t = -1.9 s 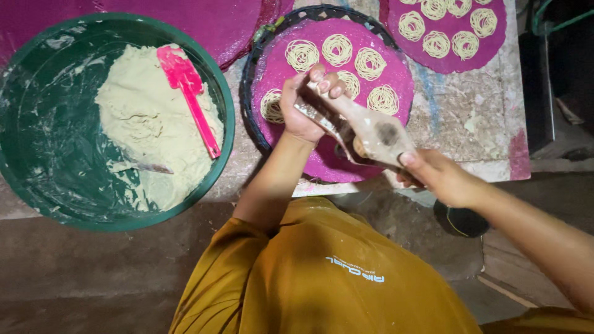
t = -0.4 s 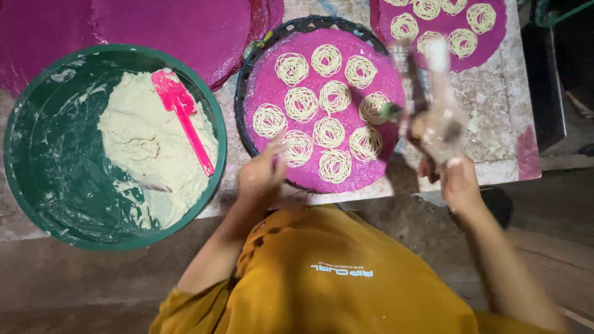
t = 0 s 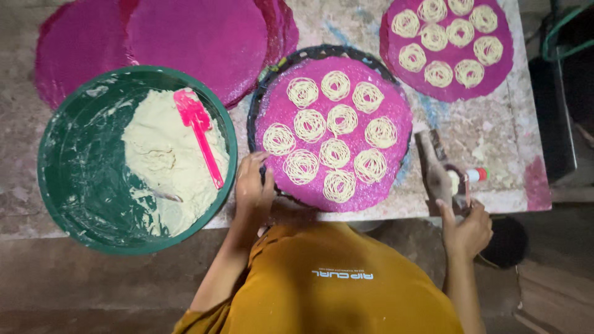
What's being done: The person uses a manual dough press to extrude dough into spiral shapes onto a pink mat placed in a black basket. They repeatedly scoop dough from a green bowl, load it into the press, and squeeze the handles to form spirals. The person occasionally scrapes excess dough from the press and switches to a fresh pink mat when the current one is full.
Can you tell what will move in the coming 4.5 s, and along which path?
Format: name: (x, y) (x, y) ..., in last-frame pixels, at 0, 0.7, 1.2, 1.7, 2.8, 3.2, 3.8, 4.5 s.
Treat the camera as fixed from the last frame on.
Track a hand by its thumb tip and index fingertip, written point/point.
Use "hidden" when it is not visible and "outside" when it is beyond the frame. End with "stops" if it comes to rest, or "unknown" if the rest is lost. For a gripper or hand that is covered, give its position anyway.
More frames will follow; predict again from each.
wooden dough press: (444, 181) hidden hidden (462, 191) (447, 181) (460, 195) (570, 198) (441, 117)
round pink mat: (334, 133) (328, 135) (324, 136) (452, 76) (479, 83) stops
round pink mat: (197, 39) (197, 39) (197, 39) (197, 39) (198, 19) (207, 25) outside (328, 116)
left hand: (269, 170)/(265, 154) (255, 108)/(250, 95) (257, 122)/(249, 104) (384, 58)/(381, 8) (262, 66)/(243, 34) (263, 65)/(256, 48) (303, 41)/(297, 32) (372, 180)/(368, 151)
right hand: (440, 203)/(470, 206) (397, 93)/(409, 86) (394, 100)/(404, 96) (566, 34)/(580, 28) (437, 214)/(467, 196) (448, 225)/(475, 216) (500, 225)/(519, 216) (449, 163)/(424, 146)

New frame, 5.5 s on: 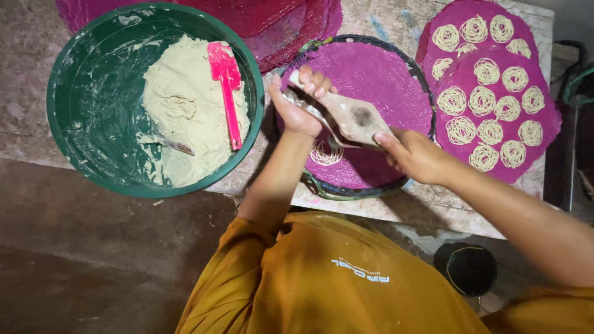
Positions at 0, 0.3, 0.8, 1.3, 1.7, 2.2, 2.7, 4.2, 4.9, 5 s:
wooden dough press: (356, 121) (354, 127) (361, 111) (353, 106) (316, 93) (314, 91) (325, 72) (56, 187) (60, 131) (51, 133)
small metal dough knife: (175, 146) (175, 146) (175, 146) (175, 146) (175, 146) (175, 146) (175, 146) hidden hidden (153, 116)
left hand: (274, 73)/(301, 85) (273, 81)/(299, 92) (306, 93)/(327, 111) (277, 83)/(298, 71) (228, 53)/(254, 66) (228, 54)/(251, 65) (270, 46)/(303, 70) (81, 190)/(98, 186) (110, 124)/(85, 108) (107, 123)/(80, 107)
right hand: (379, 136)/(386, 156) (378, 138)/(387, 162) (384, 126)/(383, 143) (380, 122)/(376, 144) (346, 102)/(350, 110) (342, 97)/(348, 111) (351, 81)/(356, 98) (243, 132)/(241, 108) (188, 123)/(179, 115) (203, 112)/(181, 104)

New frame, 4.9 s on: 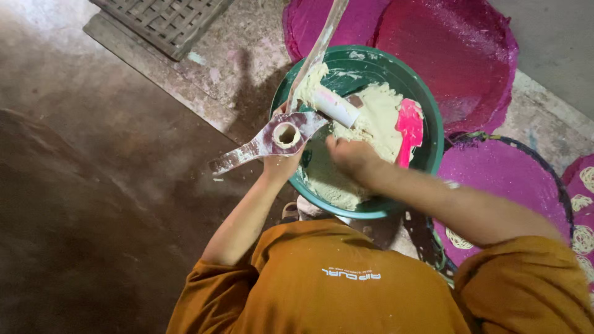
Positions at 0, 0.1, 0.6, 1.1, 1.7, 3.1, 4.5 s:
wooden dough press: (290, 128) (287, 128) (293, 132) (339, 155) (336, 129) (340, 139) (301, 119)
small metal dough knife: hidden (337, 140) (350, 186) (407, 166) (365, 115) (358, 150) (399, 80)
left hand: (308, 132)/(300, 113) (309, 132)/(300, 112) (313, 134)/(306, 120) (354, 170)/(353, 127) (350, 138)/(341, 109) (344, 159)/(350, 123) (290, 155)/(302, 137)
right hand: (343, 151)/(337, 140) (366, 151)/(347, 134) (371, 195)/(358, 180) (429, 171)/(417, 168) (412, 161)/(401, 129) (389, 168)/(384, 157) (442, 107)/(432, 79)

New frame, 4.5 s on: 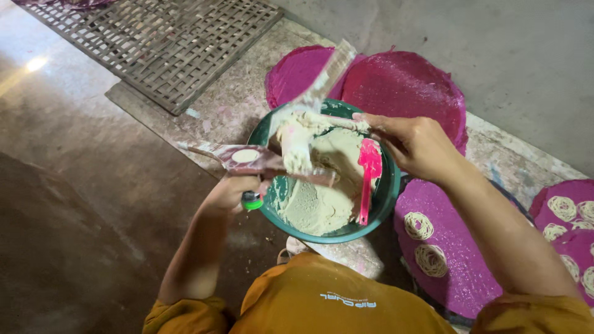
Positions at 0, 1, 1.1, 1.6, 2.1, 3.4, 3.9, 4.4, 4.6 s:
wooden dough press: (269, 158) (415, 226) (417, 239) (478, 283) (571, 332) (535, 310) (484, 279) (459, 246) (473, 247)
round pink mat: (459, 246) (459, 246) (459, 246) (459, 246) (447, 241) (488, 236) stops
black woven basket: (461, 249) (461, 249) (461, 249) (461, 249) (443, 245) (475, 239) stops
green bowl of dough: (323, 171) (323, 171) (323, 171) (323, 171) (323, 171) (290, 155) (313, 157) stops
small metal dough knife: (336, 122) (287, 168) stops
left hand: (260, 189)/(270, 173) (375, 252)/(388, 223) (384, 257)/(391, 236) (458, 299)/(468, 279) (412, 182)/(404, 163) (334, 223)/(331, 216) (436, 212)/(476, 194) (410, 183)/(422, 177) (416, 184)/(428, 180)
right hand: (374, 141)/(362, 120) (493, 218)/(500, 155) (486, 259)/(501, 200) (515, 327)/(519, 257) outside/(522, 326) outside/(498, 314) (527, 315)/(470, 310) (491, 278)/(470, 293) (499, 275)/(485, 304)

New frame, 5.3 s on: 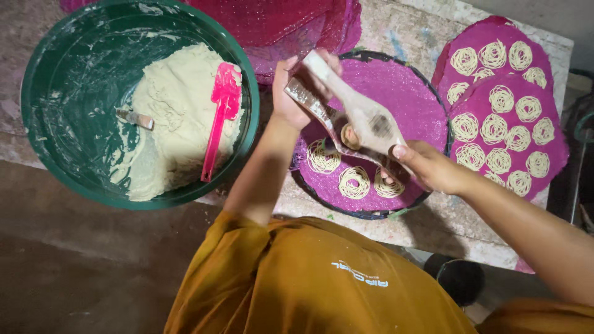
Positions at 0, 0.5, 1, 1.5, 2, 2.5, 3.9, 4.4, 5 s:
wooden dough press: (368, 128) (373, 112) (374, 107) (362, 90) (360, 79) (357, 73) (450, 144) (405, 129) (391, 125)
left hand: (292, 62)/(316, 73) (303, 145)/(301, 114) (285, 47)/(316, 40) (283, 44)/(299, 38) (287, 21)/(302, 17) (308, 65)/(308, 59) (305, 107)/(309, 96) (335, 52)/(355, 67) (325, 54)/(339, 71)
right hand: (395, 149)/(383, 167) (401, 139)/(379, 142) (410, 118)/(384, 141) (389, 103)/(390, 133) (389, 96)/(389, 119) (383, 92)/(372, 100) (468, 190)/(419, 171) (432, 143)/(420, 173) (416, 140)/(412, 163)

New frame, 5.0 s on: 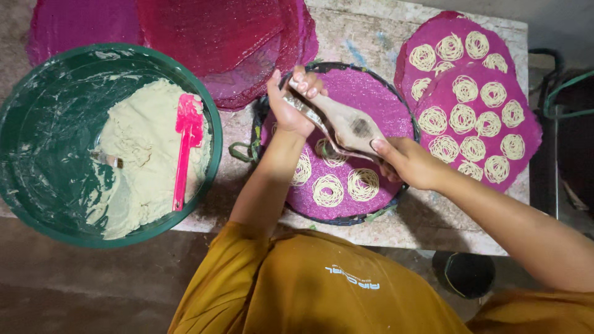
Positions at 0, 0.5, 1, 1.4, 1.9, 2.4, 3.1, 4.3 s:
wooden dough press: (353, 130) (363, 121) (367, 113) (342, 93) (333, 86) (344, 77) (374, 55) (173, 305)
left hand: (279, 72)/(294, 86) (317, 80)/(344, 96) (312, 113)/(313, 94) (256, 34)/(279, 55) (253, 29)/(275, 49) (272, 26)/(303, 37) (301, 122)/(313, 95) (142, 276)/(161, 251)
right hand: (378, 141)/(381, 163) (390, 135)/(388, 151) (393, 128)/(384, 147) (365, 102)/(369, 121) (357, 95)/(364, 115) (370, 88)/(379, 108) (395, 73)/(384, 92) (263, 325)/(265, 282)

